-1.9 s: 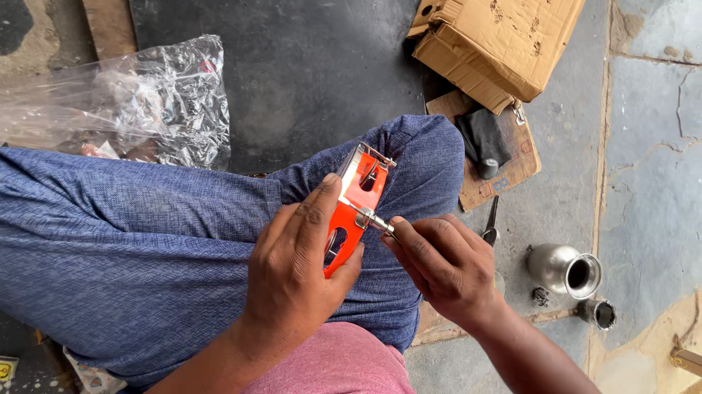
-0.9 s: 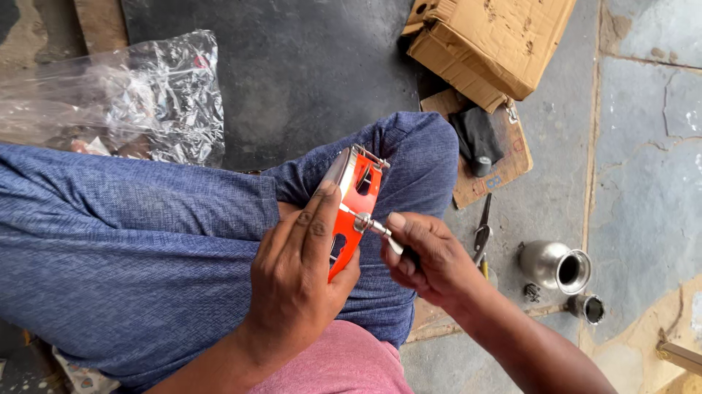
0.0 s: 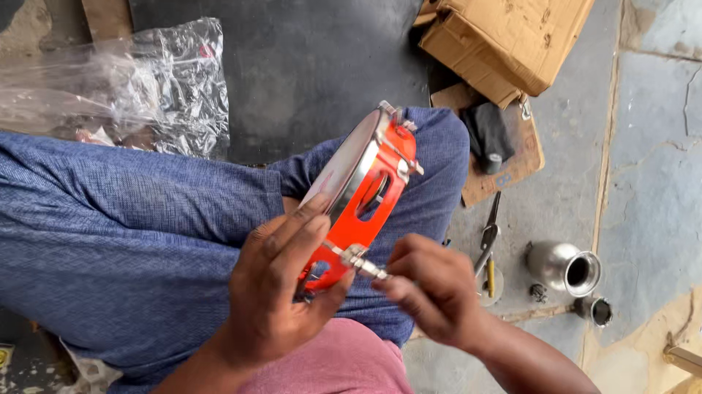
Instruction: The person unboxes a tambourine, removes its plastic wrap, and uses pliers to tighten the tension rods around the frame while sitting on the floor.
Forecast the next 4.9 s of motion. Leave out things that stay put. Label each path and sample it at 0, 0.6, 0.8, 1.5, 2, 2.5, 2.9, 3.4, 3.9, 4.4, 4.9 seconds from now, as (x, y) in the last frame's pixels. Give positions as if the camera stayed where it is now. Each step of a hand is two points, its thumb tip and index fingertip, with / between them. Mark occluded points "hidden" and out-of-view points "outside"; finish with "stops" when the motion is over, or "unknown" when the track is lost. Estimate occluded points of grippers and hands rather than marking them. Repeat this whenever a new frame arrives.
orange tambourine with white drumhead: (353, 200) (332, 192) (341, 201) (339, 201) (341, 198) (350, 198) (350, 204) (348, 205) (329, 198) (340, 208) (336, 201)
small metal tuning key: (374, 271) (366, 267) (376, 235) (371, 226) (371, 220) (377, 222) (381, 234) (369, 280) (357, 329) (375, 224) (372, 207)
left hand: (350, 265)/(316, 214) (325, 229)/(295, 160) (341, 239)/(311, 170) (344, 239)/(310, 174) (344, 239)/(310, 176) (351, 237)/(322, 171) (345, 244)/(317, 181) (355, 269)/(321, 181) (329, 226)/(309, 158) (339, 241)/(318, 174) (338, 227)/(311, 163)
right hand: (386, 280)/(388, 281) (371, 293)/(377, 289) (378, 247)/(387, 235) (370, 236)/(378, 221) (367, 245)/(376, 231) (369, 240)/(390, 213) (398, 228)/(392, 257) (323, 318)/(328, 310) (361, 338)/(376, 333) (377, 235)/(387, 222) (368, 219)/(383, 203)

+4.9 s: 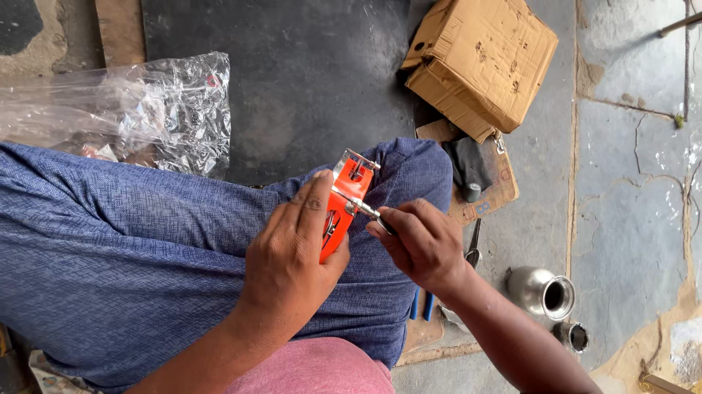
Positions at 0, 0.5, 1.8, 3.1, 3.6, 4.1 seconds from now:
orange tambourine with white drumhead: (342, 205) (358, 212) (302, 213) (351, 201) stops
small metal tuning key: (373, 213) (391, 236) (426, 244) (380, 206) (382, 212) (378, 213)
left hand: (342, 231)/(322, 168) (351, 249)/(346, 188) (294, 231)/(274, 165) (347, 249)/(338, 165) (344, 249)/(333, 170) (339, 253)/(327, 173)
right hand: (369, 225)/(383, 209) (372, 244)/(375, 241) (445, 241)/(426, 251) (393, 213)/(403, 202) (392, 218)/(405, 213) (384, 213)/(399, 205)

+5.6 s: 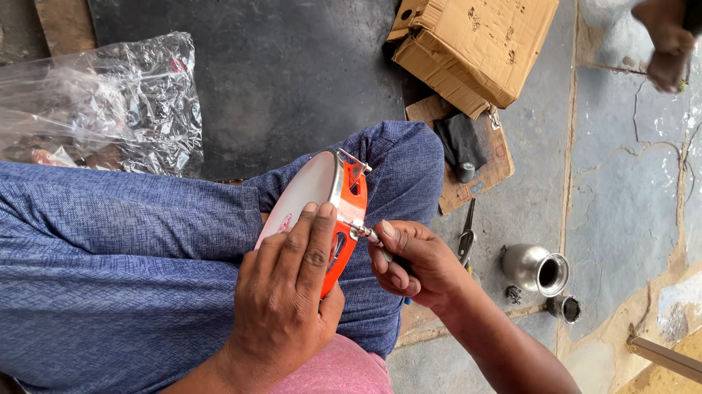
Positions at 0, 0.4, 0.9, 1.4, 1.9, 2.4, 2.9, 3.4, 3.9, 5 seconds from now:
orange tambourine with white drumhead: (317, 222) (317, 203) (341, 188) (396, 175) (403, 218) (386, 238) (384, 227) (393, 194) (342, 248) (395, 179)
small metal tuning key: (375, 241) (340, 295) hidden hidden hidden (294, 218) hidden hidden hidden hidden
clear plastic bag: (114, 109) (114, 109) (114, 109) (114, 109) (125, 114) (110, 102) (190, 124) (274, 141) (201, 139) (296, 97)
left hand: (326, 276)/(322, 205) (307, 269)/(304, 209) (321, 331)/(330, 271) (254, 279)/(236, 218) (94, 90)/(49, 65) (178, 57)/(177, 53) (214, 106)/(199, 104) (294, 162)/(283, 158) (270, 123)/(261, 105) (299, 128)/(280, 125)
right hand: (389, 223)/(383, 261) (351, 294)/(360, 282) (434, 215)/(407, 195) (469, 211)/(456, 194) (480, 206)/(461, 196) (469, 215)/(442, 209) (448, 224)/(447, 185) (458, 243)/(497, 183) (380, 287)/(413, 211) (447, 257)/(513, 197)

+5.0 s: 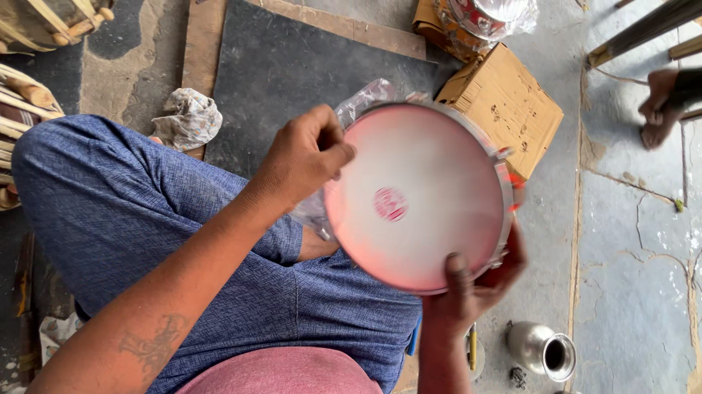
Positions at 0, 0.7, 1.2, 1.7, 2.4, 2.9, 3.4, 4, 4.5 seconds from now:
orange tambourine with white drumhead: (417, 197) (341, 223) (336, 226) (350, 225) (390, 203) (378, 198) (352, 186) (295, 174) (285, 160)
clear plastic bag: (340, 148) (281, 204) (290, 197) (293, 151) (364, 152) (367, 190) (354, 197) (313, 204) (295, 168)
left hand: (351, 152)/(338, 148) (301, 158)/(291, 145) (316, 137)/(313, 138) (357, 207)/(358, 193) (298, 258)/(300, 255) (341, 299)/(345, 293) (392, 342)/(377, 325) (293, 171)/(287, 176) (290, 182)/(286, 170)
right hand: (453, 257)/(508, 226) (362, 261)/(401, 219) (346, 264)/(379, 217) (354, 252)/(385, 192) (445, 227)/(475, 188) (443, 219)/(451, 192) (389, 214)/(422, 178) (314, 224)/(338, 136) (325, 185)/(332, 120)

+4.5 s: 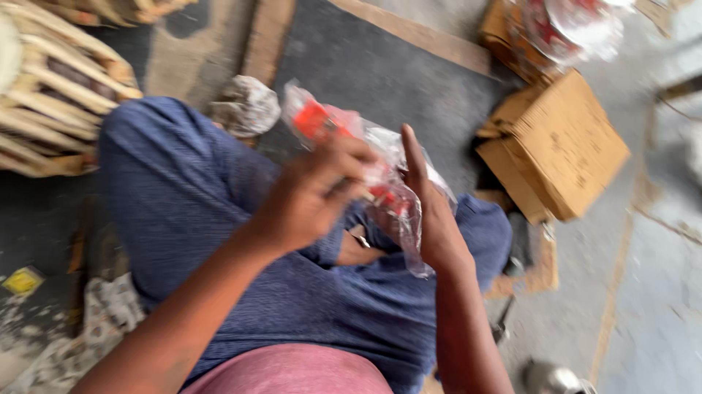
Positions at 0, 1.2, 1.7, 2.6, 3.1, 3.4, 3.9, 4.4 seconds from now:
orange tambourine with white drumhead: (356, 164) (341, 179) (347, 196) (431, 167) (448, 190) (437, 201) (402, 246) (358, 190)
clear plastic bag: (367, 175) (341, 177) (347, 194) (424, 163) (446, 192) (435, 201) (400, 249) (363, 191)
flat brown cardboard sleeve: hidden hidden outside outside (311, 64) (314, 95) (307, 109) (223, 191)
left hand: (362, 189)/(361, 177) (341, 174)/(341, 152) outside (258, 61)/(261, 47) (308, 124)/(311, 109) (330, 178)/(339, 157) (335, 208)/(343, 187) (357, 288)/(352, 272)
right hand: (387, 194)/(409, 129) (342, 239)/(360, 184) (369, 238)/(373, 218) (454, 255)/(468, 242) (457, 263)/(457, 239) (438, 274)/(438, 254) (421, 304)/(418, 299) (353, 279)/(346, 275)

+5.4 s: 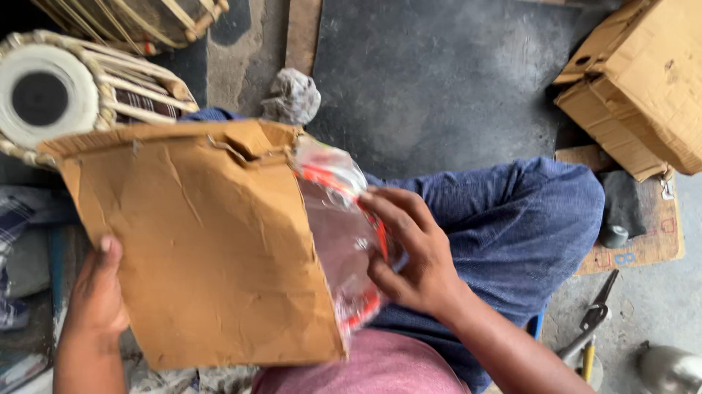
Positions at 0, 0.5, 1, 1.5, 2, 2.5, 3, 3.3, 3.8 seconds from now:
orange tambourine with white drumhead: (335, 241) (349, 260) (359, 263) (365, 266) (357, 265) (332, 223) (319, 197) hidden hidden
clear plastic bag: (338, 235) (353, 262) (366, 268) (371, 272) (368, 287) (343, 243) (338, 217) (372, 256) hidden
flat brown cardboard sleeve: (208, 246) (212, 257) (212, 252) (209, 276) (227, 258) (193, 258) (247, 243) (248, 243) (256, 241)
left hand: (109, 248)/(136, 226) (116, 255)/(141, 235) (111, 253)/(136, 233) (324, 246)/(311, 169) (327, 239)/(342, 175) (89, 281)/(71, 269) (140, 262)/(173, 240) (153, 264)/(172, 241) (160, 268)/(182, 248)
right hand: (380, 254)/(369, 197) (410, 259)/(378, 200) (411, 234)/(378, 178) (422, 244)/(398, 187) (331, 214)/(331, 167) (341, 204)/(337, 164) (318, 211)/(328, 147) (304, 171)/(283, 134) (327, 202)/(336, 158)

